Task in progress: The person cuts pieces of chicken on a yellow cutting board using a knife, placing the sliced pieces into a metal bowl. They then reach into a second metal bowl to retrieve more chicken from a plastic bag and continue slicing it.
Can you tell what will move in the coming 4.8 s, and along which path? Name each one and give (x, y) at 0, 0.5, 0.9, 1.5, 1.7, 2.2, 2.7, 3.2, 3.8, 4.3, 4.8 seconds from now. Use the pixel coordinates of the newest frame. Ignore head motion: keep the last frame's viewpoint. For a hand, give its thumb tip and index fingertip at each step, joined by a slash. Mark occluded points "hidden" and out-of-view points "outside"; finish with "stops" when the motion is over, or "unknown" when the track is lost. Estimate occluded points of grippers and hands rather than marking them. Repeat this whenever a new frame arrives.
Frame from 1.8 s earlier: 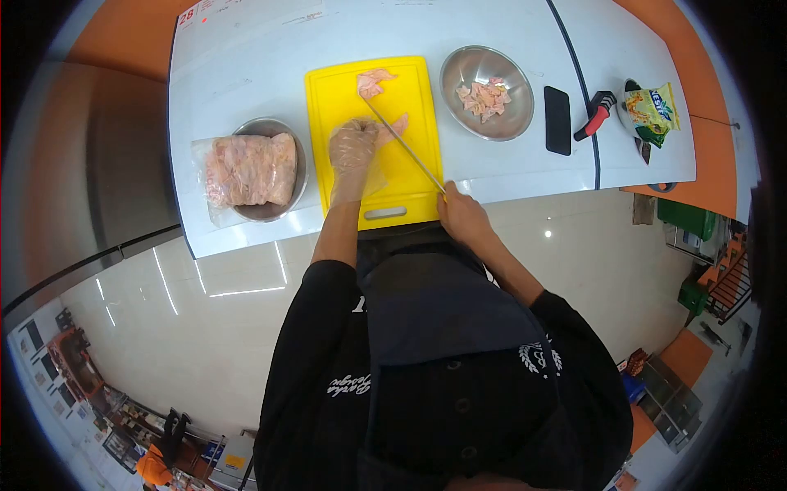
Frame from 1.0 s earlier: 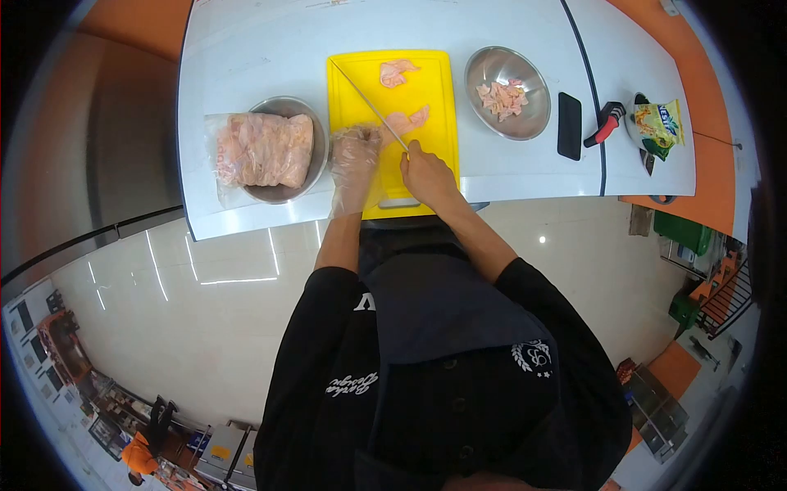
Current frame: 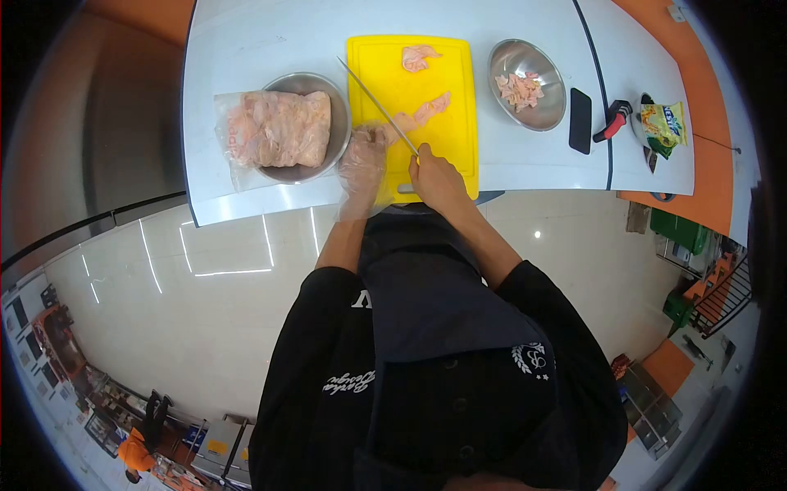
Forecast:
large knife with yellow handle: (392, 122) (458, 202) (474, 170) (477, 181) (550, 160) (561, 167) (521, 151) (464, 158) (482, 136) (448, 108) (424, 88)
narrow strip of raw chicken: (409, 120) (420, 115) (411, 121) (401, 122) (489, 70) hidden hidden hidden hidden hidden hidden
small piece of raw chicken: (418, 56) (418, 56) (418, 56) (418, 56) (418, 56) (419, 55) (412, 49) (388, 78) (416, 98) (409, 102) (416, 105)
left hand: (381, 134)/(372, 137) (394, 137)/(394, 121) (393, 141)/(385, 119) (412, 120)/(405, 105) (499, 77)/(494, 56) (432, 57)/(436, 57) (406, 27)/(418, 42) (401, 60)/(403, 81) (404, 86)/(398, 80) (409, 120)/(403, 112) (406, 91)/(397, 98)
right hand: (413, 160)/(423, 161) (481, 234)/(488, 239) (494, 199)/(494, 206) (505, 205)/(510, 205) (557, 199)/(559, 203) (557, 204)/(552, 210) (528, 191)/(528, 195) (487, 187)/(492, 191) (496, 170)/(499, 175) (460, 143)/(470, 146) (439, 126)/(449, 129)

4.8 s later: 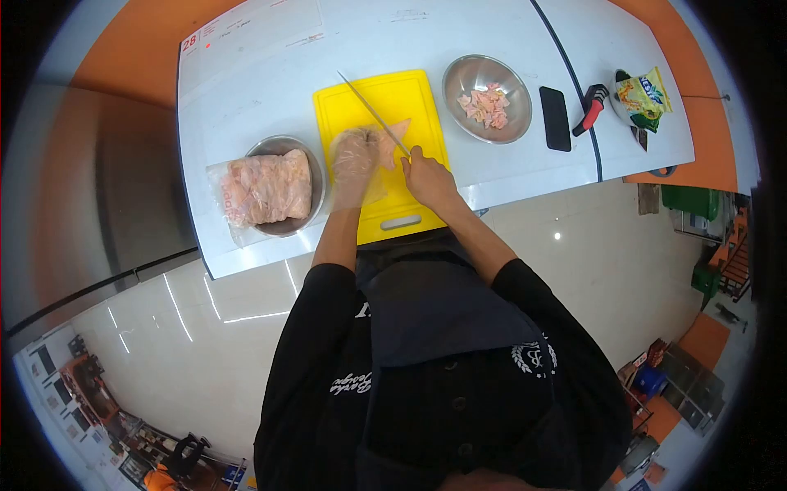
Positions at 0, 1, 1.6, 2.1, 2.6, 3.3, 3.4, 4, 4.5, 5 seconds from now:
large knife with yellow handle: (386, 128) (450, 171) (443, 173) (406, 149) (435, 172) (436, 162) (426, 169) (420, 165) (404, 163) (388, 146)
small piece of raw chicken: (387, 142) (385, 152) (388, 153) (383, 155) (384, 156) (401, 154) (391, 158) (388, 159) stops
left hand: (372, 134)/(367, 141) (386, 139)/(385, 146) (391, 170)/(404, 142) (372, 159)/(365, 162) (371, 152)/(365, 159) (402, 150)/(385, 140) (391, 157)/(374, 148) (376, 166)/(367, 153) (370, 152)/(371, 148) (368, 156)/(361, 153)
right hand: (406, 161)/(417, 161) (467, 199)/(475, 201) (466, 200)/(472, 199) (437, 176)/(446, 172) (466, 199)/(476, 196) (458, 192)/(466, 195) (449, 196)/(456, 197) (441, 200)/(447, 195) (422, 202)/(432, 201) (408, 184)/(416, 182)

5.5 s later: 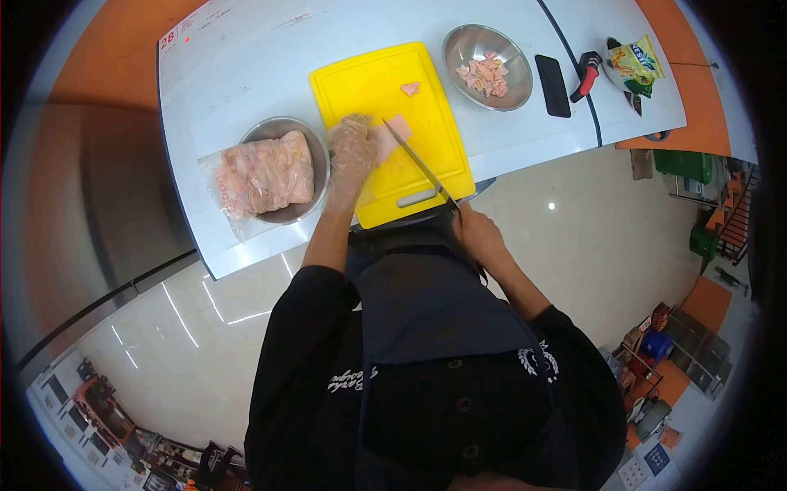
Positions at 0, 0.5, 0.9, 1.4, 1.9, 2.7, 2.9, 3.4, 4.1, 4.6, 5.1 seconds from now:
large knife with yellow handle: (429, 176) (432, 158) (444, 125) (455, 131) (404, 155) (407, 169) (440, 190) (458, 134) (456, 173) (456, 186) (553, 134)
small piece of raw chicken: (390, 137) (389, 141) (387, 141) (391, 139) (387, 152) (387, 155) (387, 156) (388, 150) (387, 153) (385, 160) (486, 45)
left hand: (371, 131)/(363, 121) (385, 130)/(378, 123) (393, 138)/(380, 131) (402, 139)/(390, 140) (377, 156)/(359, 151) (371, 161)/(364, 163) (374, 161)/(361, 154) (381, 163)/(367, 150) (398, 168)/(370, 144) (392, 161)/(385, 150) (495, 58)/(487, 43)
right hand: (456, 214)/(464, 216) (455, 188)/(463, 190) (467, 157)/(472, 161) (478, 162)/(482, 167) (435, 184)/(442, 186) (441, 201)/(448, 199) (471, 218)/(480, 220) (478, 156)/(482, 167) (482, 188)/(487, 197) (484, 197)/(487, 198) (571, 166)/(572, 175)

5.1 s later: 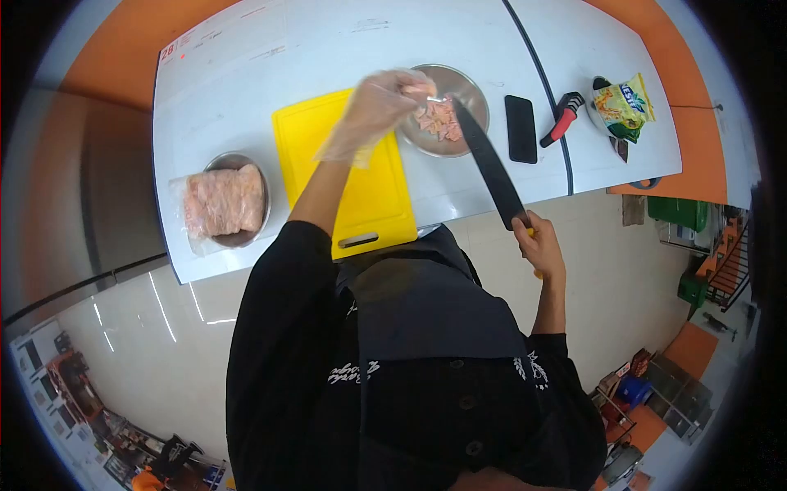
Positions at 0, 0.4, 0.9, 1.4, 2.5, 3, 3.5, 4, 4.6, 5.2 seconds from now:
large knife with yellow handle: (498, 184) (489, 183) (484, 159) (514, 152) (380, 161) (364, 167) (365, 165) (376, 190) (378, 185) (368, 186)
large flat piece of raw chicken: hidden hidden hidden hidden hidden hidden (154, 201) (337, 171) (341, 172) (330, 177)
left hand: (427, 104)/(425, 87) (329, 180)/(321, 164) (333, 201)/(330, 207) (434, 118)/(424, 120) (189, 200)/(193, 202) (176, 203)/(179, 201) (143, 209)/(151, 201) (340, 161)/(335, 165) (348, 166)/(338, 169) (327, 171)/(328, 180)
right hand: (513, 220)/(515, 228) (498, 220)/(498, 228) (497, 196)/(496, 202) (516, 190)/(512, 196) (392, 201)/(395, 206) (375, 209)/(377, 213) (376, 207)/(379, 210) (395, 219)/(405, 224) (398, 215)/(406, 218) (391, 214)/(401, 218)

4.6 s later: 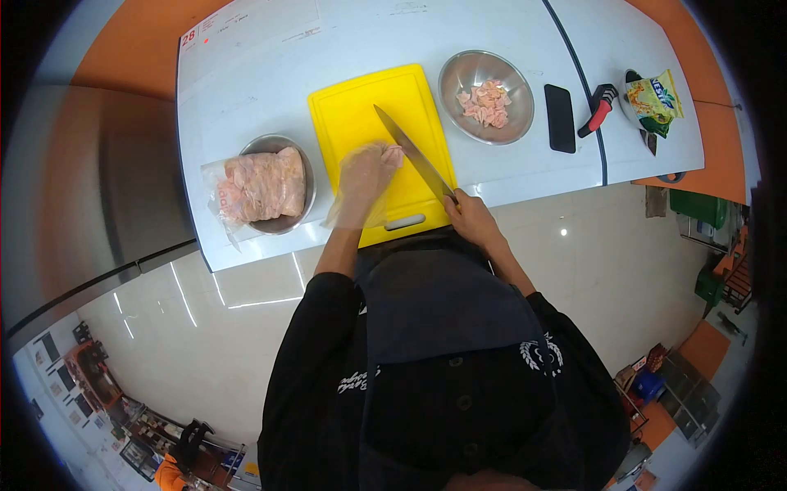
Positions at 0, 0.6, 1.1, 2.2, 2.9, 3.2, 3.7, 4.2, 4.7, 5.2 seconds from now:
large knife with yellow handle: (425, 169) (415, 170) (416, 170) (431, 171) (454, 149) (417, 155) (421, 159) (451, 143) (413, 154) (413, 154)
large flat piece of raw chicken: (390, 156) (378, 160) (371, 157) (379, 144) (408, 124) (389, 145) (380, 145) (412, 137) (387, 148) (389, 147)
left hand: (398, 150)/(385, 153) (375, 155)/(374, 163) (356, 149)/(367, 151) (365, 136)/(336, 125) (406, 103)/(385, 98) (370, 129)/(354, 125) (346, 128)/(335, 119) (397, 111)/(381, 101) (368, 133)/(351, 126) (371, 131)/(361, 127)
right hand: (446, 200)/(453, 203) (440, 199)/(448, 203) (440, 198)/(449, 201) (451, 197)/(457, 202) (468, 183)/(474, 193) (440, 186)/(445, 189) (440, 185)/(447, 189) (470, 180)/(475, 187) (436, 183)/(444, 187) (433, 183)/(440, 186)

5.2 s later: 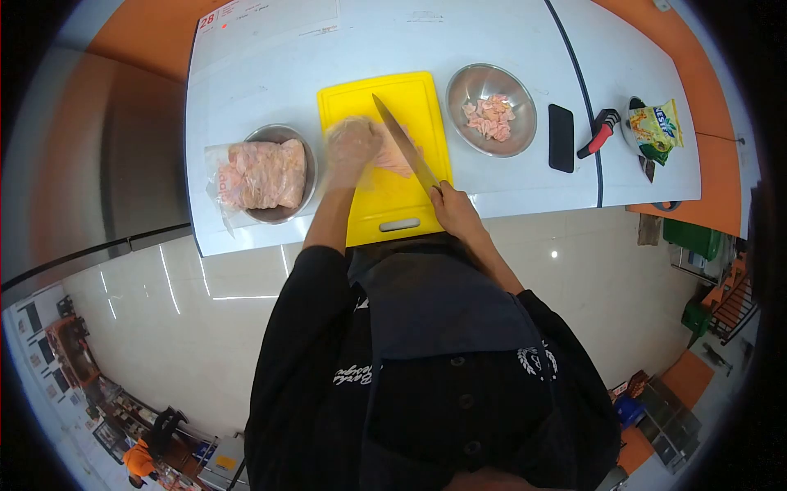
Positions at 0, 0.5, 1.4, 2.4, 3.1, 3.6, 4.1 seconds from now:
large knife with yellow handle: (414, 158) (415, 160) (420, 154) (421, 176) (422, 177) (424, 176) (428, 161)
left hand: (376, 132)/(366, 127) (361, 115)/(358, 108) (398, 179)/(396, 171) (360, 161)/(354, 157) (373, 131)/(371, 126) (376, 127)/(373, 122) (402, 175)/(407, 162)
right hand: (432, 189)/(438, 193) (431, 191)/(439, 194) (443, 186)/(447, 183) (435, 215)/(441, 203) (435, 213)/(443, 204) (437, 212)/(446, 204) (447, 191)/(455, 185)

